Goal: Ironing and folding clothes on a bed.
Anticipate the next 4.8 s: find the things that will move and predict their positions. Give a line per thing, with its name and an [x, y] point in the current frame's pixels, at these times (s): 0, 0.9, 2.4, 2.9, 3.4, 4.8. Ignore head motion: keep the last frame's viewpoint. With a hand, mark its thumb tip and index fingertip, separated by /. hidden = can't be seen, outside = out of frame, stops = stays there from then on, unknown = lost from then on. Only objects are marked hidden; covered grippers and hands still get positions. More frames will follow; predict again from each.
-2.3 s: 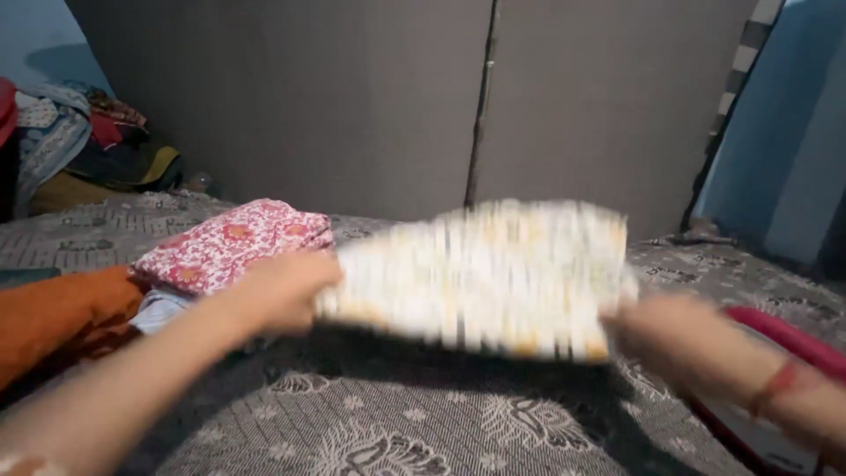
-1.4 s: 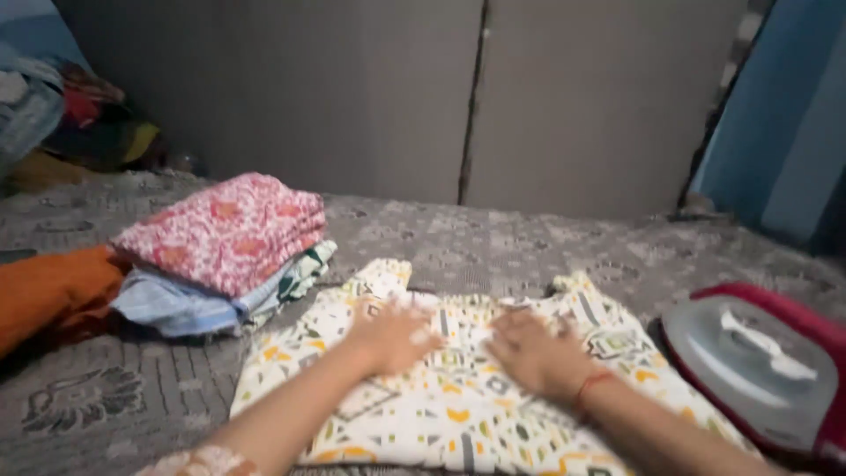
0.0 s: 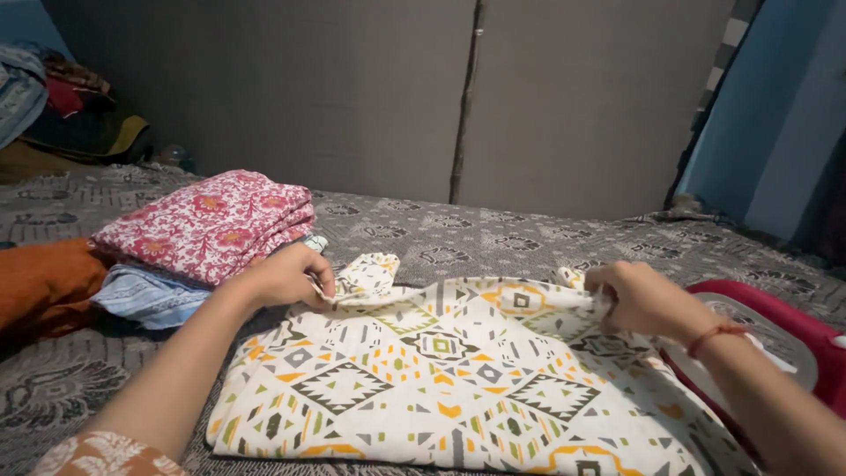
white geometric-print garment: [456, 377] [454, 364] [456, 383] [457, 377] [476, 366] [443, 367]
red and white electric iron: [780, 344] [780, 344] [780, 344] [780, 344] [733, 351] [473, 325]
left hand: [322, 307]/[327, 297] [324, 282]/[329, 276] [463, 349]/[444, 312] [385, 311]/[367, 287] [375, 302]/[357, 280] [363, 304]/[356, 283]
right hand: [601, 328]/[591, 302] [622, 293]/[610, 286] [488, 343]/[488, 322] [580, 309]/[598, 300] [703, 304]/[743, 299] [475, 278]/[504, 270]

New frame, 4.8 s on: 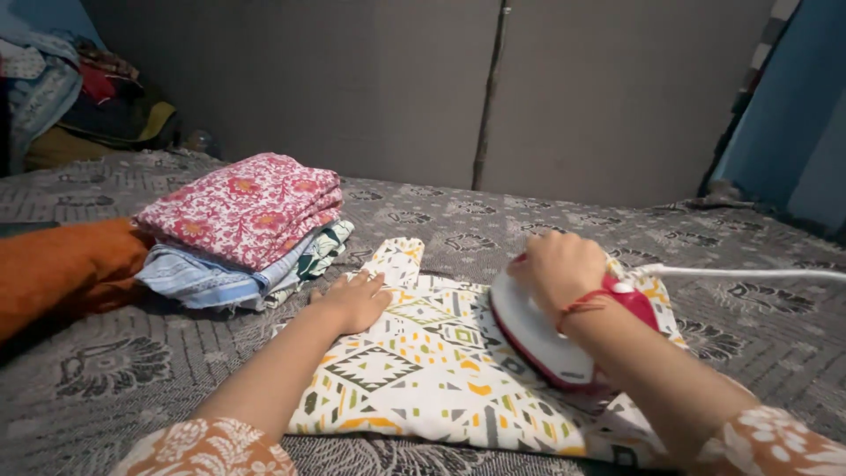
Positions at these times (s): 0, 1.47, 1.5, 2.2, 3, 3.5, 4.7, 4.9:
white geometric-print garment: [469, 364] [469, 364] [463, 363] [458, 359] [476, 358] [441, 358] stops
red and white electric iron: [562, 331] [613, 392] [600, 391] [574, 357] [624, 358] [597, 364] [605, 355] [598, 354]
left hand: [389, 295]/[381, 273] [378, 287]/[353, 269] [378, 287]/[353, 269] [367, 286]/[352, 269] [369, 287]/[353, 271] stops
right hand: [509, 273]/[540, 266] [560, 355]/[586, 320] [545, 353]/[568, 315] [502, 297]/[539, 286] [538, 316]/[568, 297] [501, 316]/[529, 292] [510, 333]/[541, 305] [510, 324]/[539, 301]

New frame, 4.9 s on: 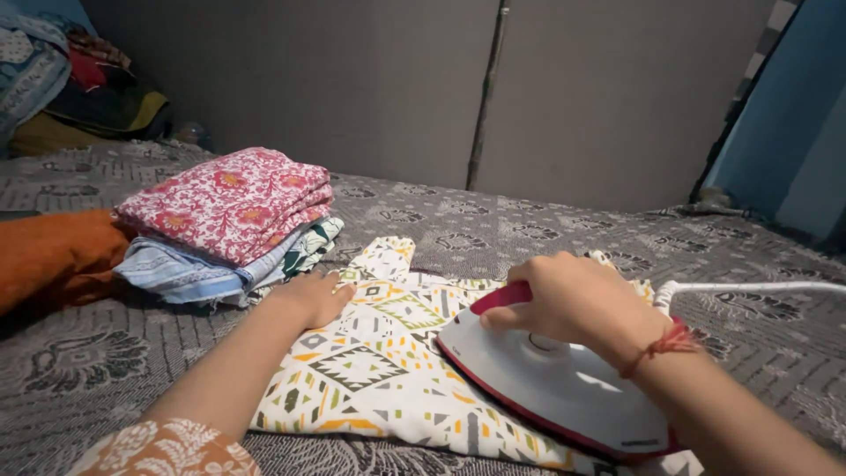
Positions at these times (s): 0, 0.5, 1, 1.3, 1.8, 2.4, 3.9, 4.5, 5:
white geometric-print garment: [426, 364] [437, 368] [432, 365] [443, 368] [453, 364] [453, 363] [470, 373] [430, 365] [418, 379]
red and white electric iron: [555, 368] [573, 366] [542, 358] [559, 368] [587, 374] [530, 326] [643, 336] [573, 361] [500, 344]
left hand: [351, 289]/[336, 276] [352, 290]/[337, 278] [351, 289]/[336, 276] [352, 290]/[337, 279] [348, 288]/[333, 282] [353, 287]/[335, 283] [352, 293]/[335, 285] [347, 293]/[336, 283] [329, 292]/[334, 280]
right hand: [486, 327]/[517, 303] [517, 321]/[542, 312] [497, 311]/[502, 280] [511, 318]/[524, 294] [547, 341]/[541, 290] [493, 292]/[492, 252] [591, 288]/[636, 287] [517, 336]/[535, 305] [445, 306]/[487, 289]

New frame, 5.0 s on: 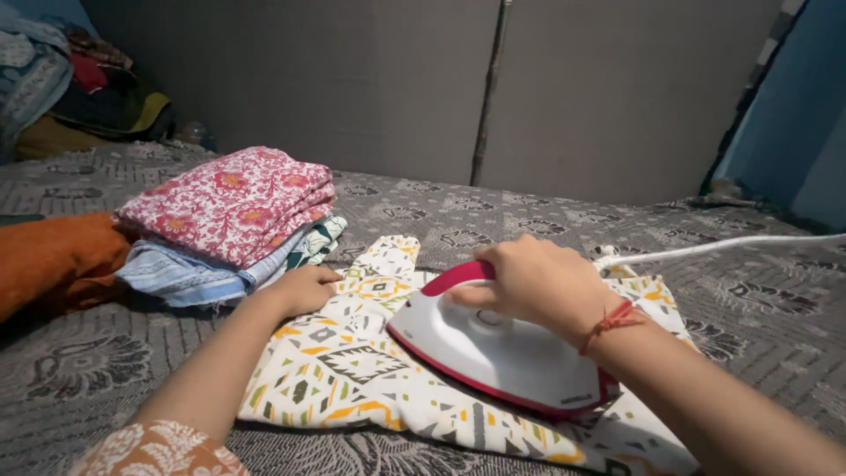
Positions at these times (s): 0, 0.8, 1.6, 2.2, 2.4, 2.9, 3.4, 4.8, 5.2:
white geometric-print garment: [423, 377] [464, 361] [465, 360] [464, 358] [466, 360] [470, 358] [420, 336] [420, 336] [485, 368]
red and white electric iron: [502, 341] [711, 328] [695, 325] [743, 284] [754, 288] [756, 291] hidden [707, 323] [789, 337]
left hand: [333, 291]/[339, 279] [361, 284]/[333, 281] [360, 295]/[353, 304] [357, 292]/[329, 295] [357, 293]/[328, 294] [361, 290]/[320, 263] [591, 312]/[567, 285] [562, 311]/[539, 277] [497, 346]/[480, 308]
right hand: [446, 304]/[490, 287] [637, 275]/[695, 281] [617, 271]/[665, 285] [712, 228]/[772, 250] [723, 231]/[777, 247] [724, 238]/[775, 252] [592, 250]/[636, 281] [621, 239]/[658, 264] [737, 275]/[760, 259]

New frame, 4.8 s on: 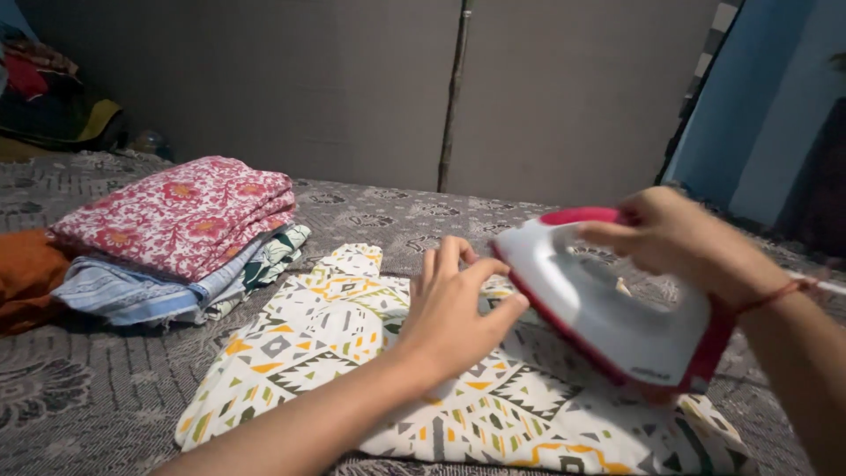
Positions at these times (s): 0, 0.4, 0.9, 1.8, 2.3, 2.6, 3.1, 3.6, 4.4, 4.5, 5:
white geometric-print garment: [383, 337] [453, 368] [450, 368] [436, 367] [438, 356] [438, 365] [469, 348] [380, 339] [366, 368] [362, 370] [396, 377]
red and white electric iron: hidden [729, 321] [748, 349] stops
left hand: [524, 307]/[502, 275] [465, 346]/[449, 308] [412, 310]/[393, 278] [334, 277]/[323, 279] [327, 278]/[317, 238] [326, 296]/[306, 297] [322, 307]/[317, 325] [343, 184]/[363, 245] [303, 272]/[294, 250] [361, 255]/[357, 229] [428, 321]/[424, 294]
right hand: [579, 236]/[613, 259] [687, 267]/[707, 251] [592, 282]/[601, 269] [561, 307]/[588, 272] [576, 292]/[577, 251] [572, 314]/[587, 252] [621, 229]/[614, 192] [485, 196]/[452, 177] [429, 424]/[411, 367] [424, 423]/[411, 365] [442, 356]/[461, 361]

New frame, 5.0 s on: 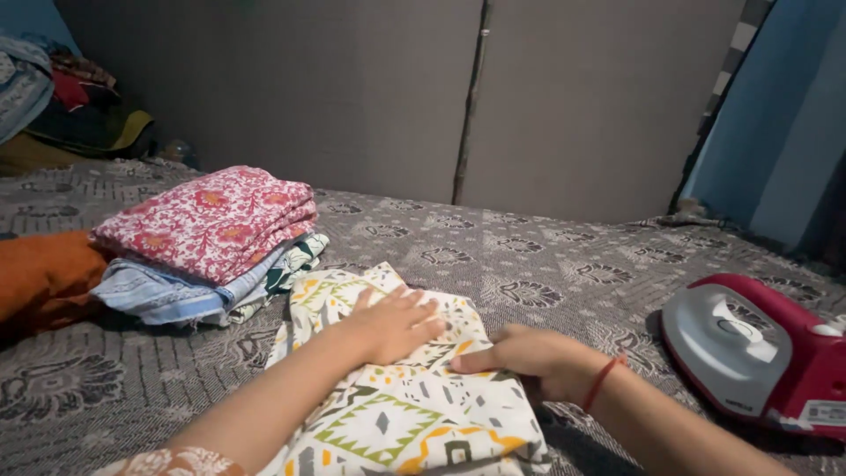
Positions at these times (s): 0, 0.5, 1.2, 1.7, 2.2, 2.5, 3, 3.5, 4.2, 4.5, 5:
white geometric-print garment: [410, 381] [609, 294] [483, 372] [448, 363] [440, 336] [461, 386] [456, 354] [463, 340] [464, 376] [462, 374] [442, 369]
left hand: [441, 327]/[437, 301] [410, 242]/[402, 232] [417, 317]/[416, 307] [393, 302]/[365, 268] [509, 469]/[508, 345] [508, 342]/[501, 348] [540, 442]/[563, 390] [490, 464]/[571, 377] [489, 322]/[501, 312] [461, 327]/[448, 296] [451, 321]/[449, 304]
right hand: [456, 361]/[474, 367] [604, 194]/[597, 201] [496, 287]/[505, 296] [492, 322]/[513, 337] [507, 301]/[518, 322] [521, 291]/[526, 313] [541, 267]/[528, 322] [539, 256]/[539, 263] [524, 285]/[525, 261] [480, 316]/[480, 305] [465, 432]/[438, 380]

